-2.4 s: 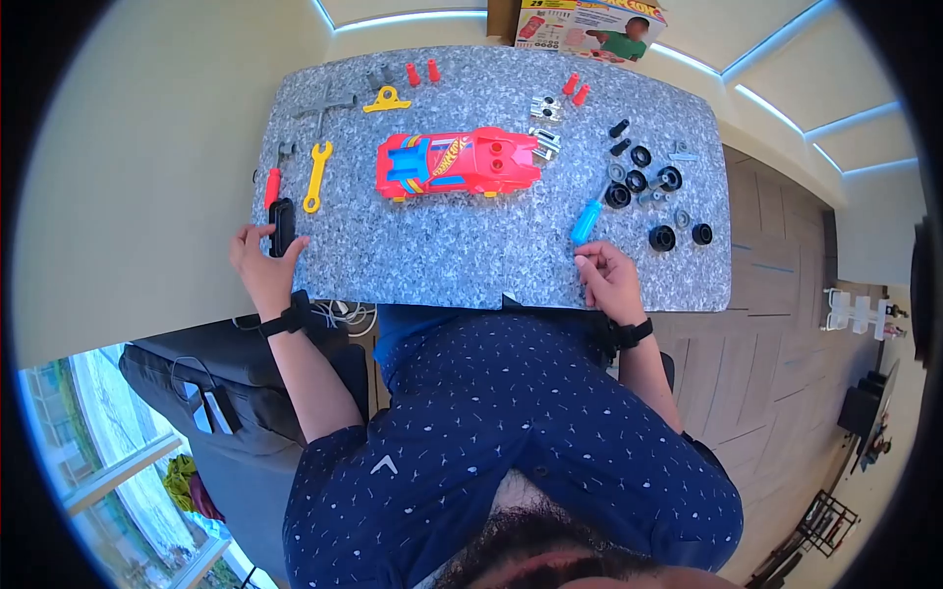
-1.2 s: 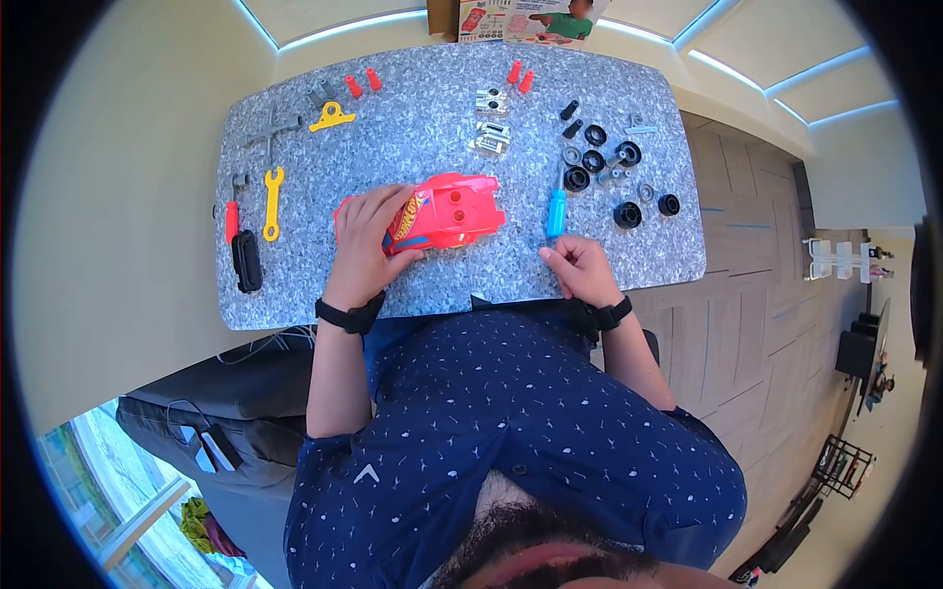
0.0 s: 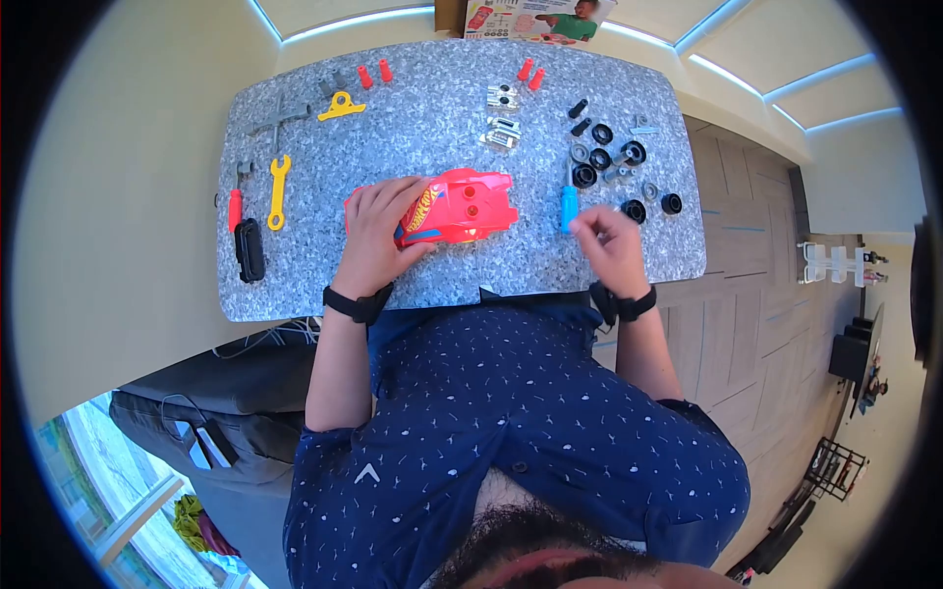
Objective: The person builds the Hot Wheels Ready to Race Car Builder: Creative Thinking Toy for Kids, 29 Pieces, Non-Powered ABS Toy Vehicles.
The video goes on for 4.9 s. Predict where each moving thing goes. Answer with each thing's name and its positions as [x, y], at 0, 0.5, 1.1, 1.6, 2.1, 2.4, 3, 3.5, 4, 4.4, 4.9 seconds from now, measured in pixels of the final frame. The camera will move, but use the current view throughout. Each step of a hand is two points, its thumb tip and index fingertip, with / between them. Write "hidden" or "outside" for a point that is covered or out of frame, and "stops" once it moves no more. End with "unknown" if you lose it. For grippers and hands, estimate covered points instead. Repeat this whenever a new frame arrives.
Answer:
red toy car body: [433, 209] [437, 215] [452, 220] [462, 203] [459, 211] [460, 208] [461, 210] [460, 211] [461, 206] stops
black toy wheel: [585, 175] [582, 178] [560, 201] [431, 265] [427, 262] [424, 259] [422, 259] [422, 259] [420, 254] stops
black toy wheel: [634, 212] [634, 212] [634, 212] [634, 212] [634, 212] [629, 214] [550, 188] [511, 189] [508, 181] stops
left hand: [429, 248]/[427, 182] [410, 271]/[419, 190] [430, 260]/[429, 199] [415, 216]/[443, 205] [436, 283]/[434, 200] [433, 280]/[433, 200] [432, 276]/[435, 202] [431, 276]/[436, 201] [425, 265]/[430, 202] [417, 271]/[432, 203] [412, 262]/[429, 198]
right hand: [572, 228]/[578, 231] [587, 191]/[579, 165] [552, 227]/[559, 180] [443, 290]/[430, 252] [502, 249]/[506, 211] [625, 217]/[646, 194] [541, 215]/[555, 170] [553, 194]/[558, 173] [586, 183]/[585, 161] [577, 167]/[576, 146] [571, 150]/[564, 136]

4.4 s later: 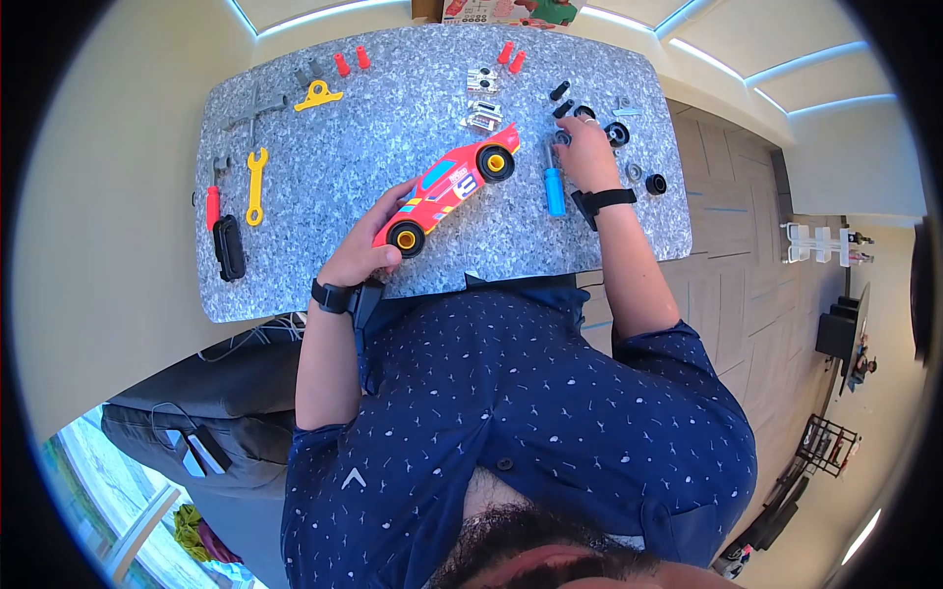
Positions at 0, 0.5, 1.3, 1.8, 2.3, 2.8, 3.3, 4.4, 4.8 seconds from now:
red toy car body: [443, 188] [442, 183] [454, 166] [462, 160] [461, 158] [464, 157] [467, 156] stops
black toy wheel: [405, 239] [405, 234] [418, 220] [432, 217] [427, 211] [430, 208] [432, 206] [438, 205] [439, 202]
black toy wheel: [495, 162] [490, 158] [502, 144] [511, 141] [510, 135] [513, 133] [515, 131] stops
gray wheel rim ring: [561, 138] [554, 129] [421, 215] [428, 212] [427, 208] [431, 205] [434, 203] stops
blue-handled toy screwdriver: [554, 184] [554, 184] [554, 184] [554, 184] [554, 184] [554, 184] hidden [576, 146] [486, 168]
gray toy screw: [596, 148] [596, 148] [596, 148] [596, 148] [596, 148] [601, 141] hidden [441, 201] [444, 184]
left hand: [401, 254]/[414, 185] [396, 245]/[411, 180] [435, 257]/[428, 160] [446, 250]/[436, 153] [446, 245]/[437, 155] unknown
right hand: [562, 145]/[561, 124] [557, 127]/[549, 113] [439, 216]/[436, 205] [447, 229]/[430, 201] [457, 209]/[451, 183] [592, 156]/[597, 133] [541, 166]/[523, 144] [566, 156]/[579, 142] [523, 183]/[506, 173]

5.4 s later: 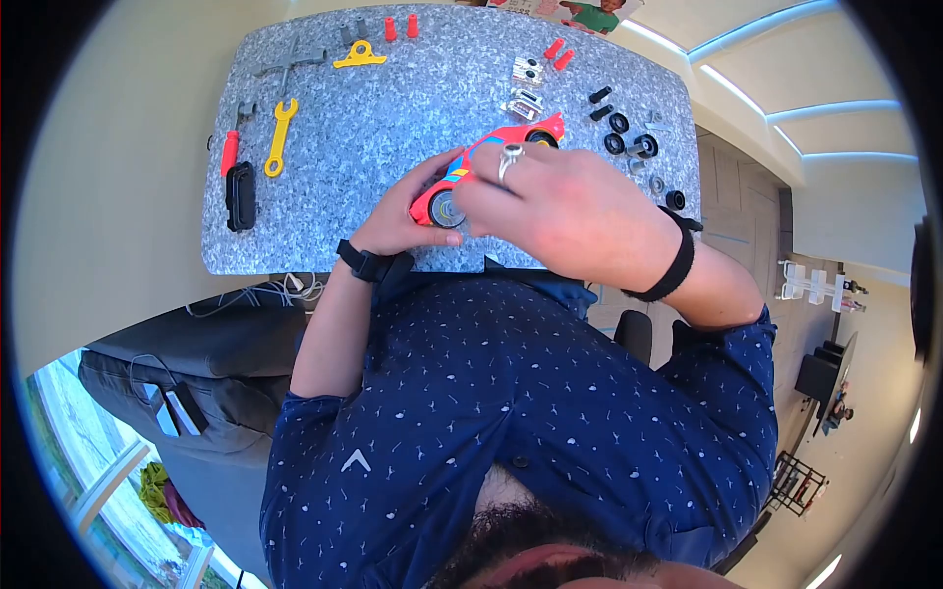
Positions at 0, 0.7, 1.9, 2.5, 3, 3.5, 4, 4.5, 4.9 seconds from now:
red toy car body: [474, 159] [483, 156] [487, 163] [490, 163] [492, 161] [496, 162] stops
black toy wheel: [645, 146] [645, 146] [645, 146] [645, 146] [645, 146] [645, 146] [669, 138] [580, 149] [610, 172]
blue-handled toy screwdriver: hidden hidden hidden hidden [521, 184] [678, 145] [682, 139] [613, 164] [622, 174]
gray toy screw: [452, 211] [455, 211] [465, 210] [470, 209] [460, 208] [465, 203] stops
right hand: [491, 220]/[481, 194] [498, 211]/[489, 176] [508, 221]/[509, 207] [516, 226]/[507, 207] [533, 191]/[542, 174] [664, 157]/[670, 131] [662, 148]/[672, 122] [583, 175]/[583, 131] [611, 184]/[614, 157]

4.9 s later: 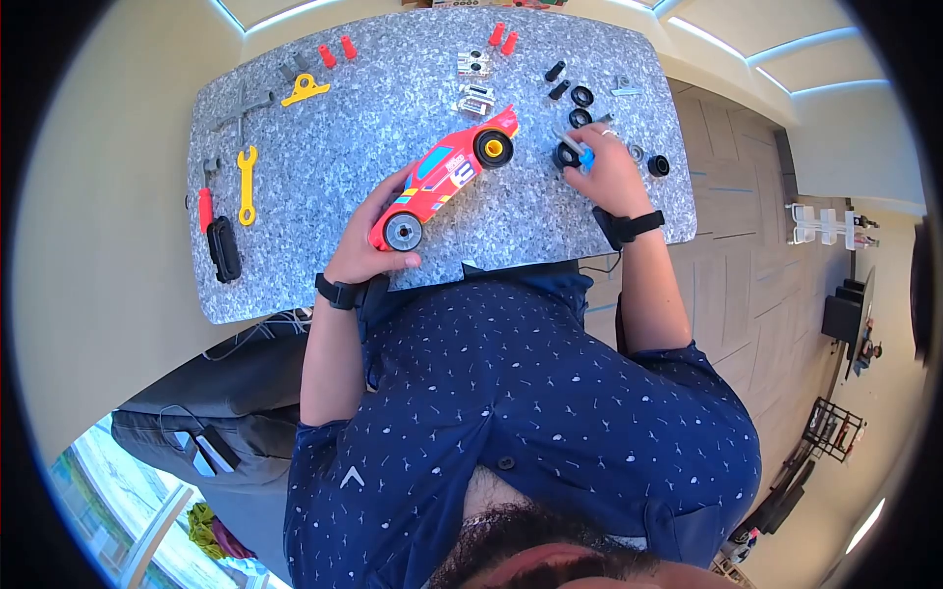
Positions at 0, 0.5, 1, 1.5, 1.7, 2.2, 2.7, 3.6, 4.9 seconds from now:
blue-handled toy screwdriver: [584, 155] [598, 122] [572, 111] [578, 119] [568, 126] [530, 129] [530, 130] [606, 134] [563, 121]
black wheel rim ring: [579, 118] [579, 118] [560, 123] [531, 132] [521, 142] [497, 147] stops
black toy screw: [558, 90] [558, 90] [558, 90] [558, 90] [558, 90] [558, 90] [558, 90] [558, 90] [506, 148]
right hand: [574, 168]/[572, 138] [586, 133]/[595, 115] [577, 121]/[577, 107] [537, 132]/[532, 115] [525, 143]/[522, 124] [504, 143]/[511, 127] [504, 145]/[508, 127] [584, 135]/[587, 114] [539, 143]/[534, 98]

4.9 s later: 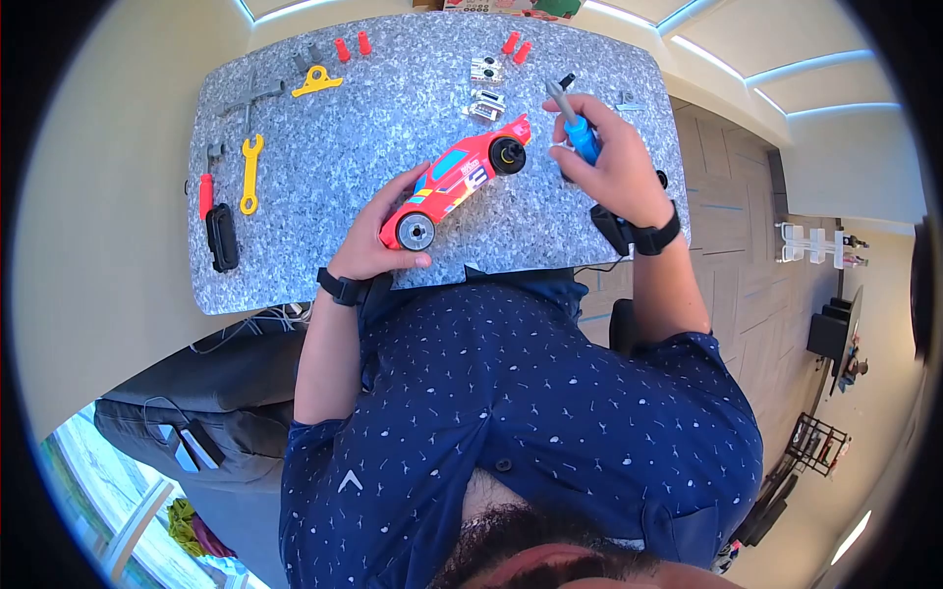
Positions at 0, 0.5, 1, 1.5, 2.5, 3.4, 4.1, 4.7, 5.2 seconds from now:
red toy car body: [452, 178] [454, 179] [453, 179] [453, 179] [455, 178] [454, 178] [453, 178] [453, 178] [474, 199]
black toy wheel: [415, 231] [416, 231] [416, 230] [416, 230] [416, 230] [417, 231] [417, 231] [417, 230] [480, 273]
black toy wheel: [507, 155] [506, 156] [506, 156] [505, 156] [505, 156] [504, 156] [505, 155] [506, 155] [533, 176]
gray wheel rim ring: [415, 231] [416, 231] [417, 230] [417, 230] [416, 230] [418, 231] [418, 230] [418, 230] [483, 273]
blue-handled toy screwdriver: [578, 131] [566, 146] [566, 133] [561, 128] [555, 141] [548, 140] [545, 149] [578, 119] [549, 182]
right hand: [553, 151]/[551, 107] [585, 152]/[574, 132] [561, 142]/[559, 115] [545, 130]/[551, 98] [560, 145]/[553, 91] [546, 157]/[540, 97] [555, 152]/[550, 104] [567, 137]/[573, 110] [527, 165]/[519, 174]

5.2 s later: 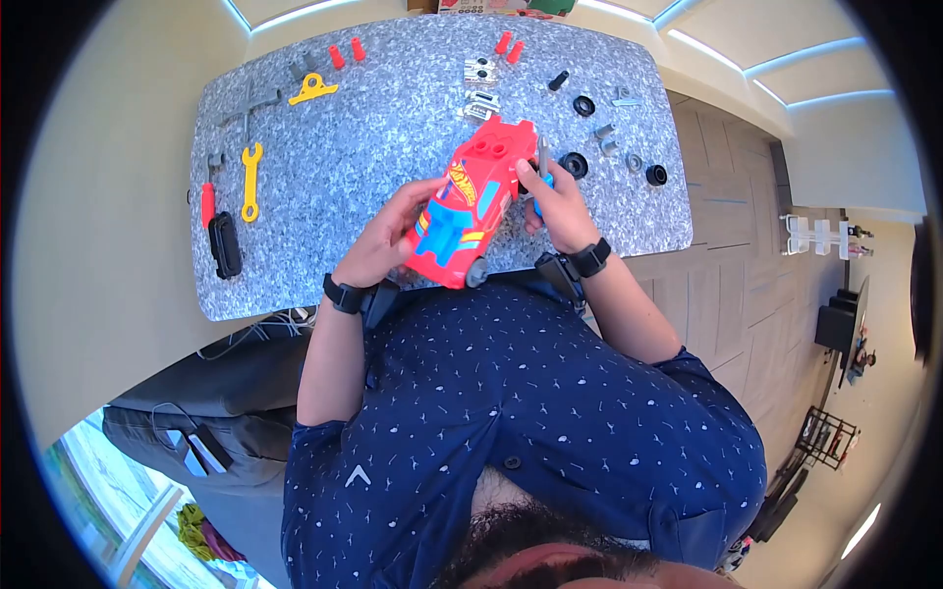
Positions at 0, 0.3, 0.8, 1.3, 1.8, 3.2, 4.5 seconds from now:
red toy car body: [470, 199] [451, 200] [402, 165] [449, 192] [414, 157] [437, 155] [440, 154]
black toy wheel: [528, 174] [503, 165] [400, 92] hidden hidden hidden hidden
black toy wheel: [573, 165] [573, 165] [573, 165] [573, 165] [573, 166] [406, 186] [412, 181]
blue-handled toy screwdriver: [545, 180] [519, 181] [522, 185] [560, 150] [603, 164] [621, 175] [569, 145]
black wheel rim ring: [584, 106] [584, 106] [584, 106] [584, 106] [584, 106] [584, 106] [551, 140]
left hand: [421, 249]/[438, 171] [441, 224]/[415, 163] [381, 200]/[362, 158] [406, 263]/[374, 161] [351, 190]/[347, 165] [382, 192]/[363, 169] [388, 191]/[379, 172]
right hand: [521, 163]/[515, 173] [487, 180]/[483, 186] [481, 198]/[479, 166] [535, 145]/[521, 149] [573, 169]/[593, 139] [604, 167]/[610, 151] [555, 151]/[555, 129]

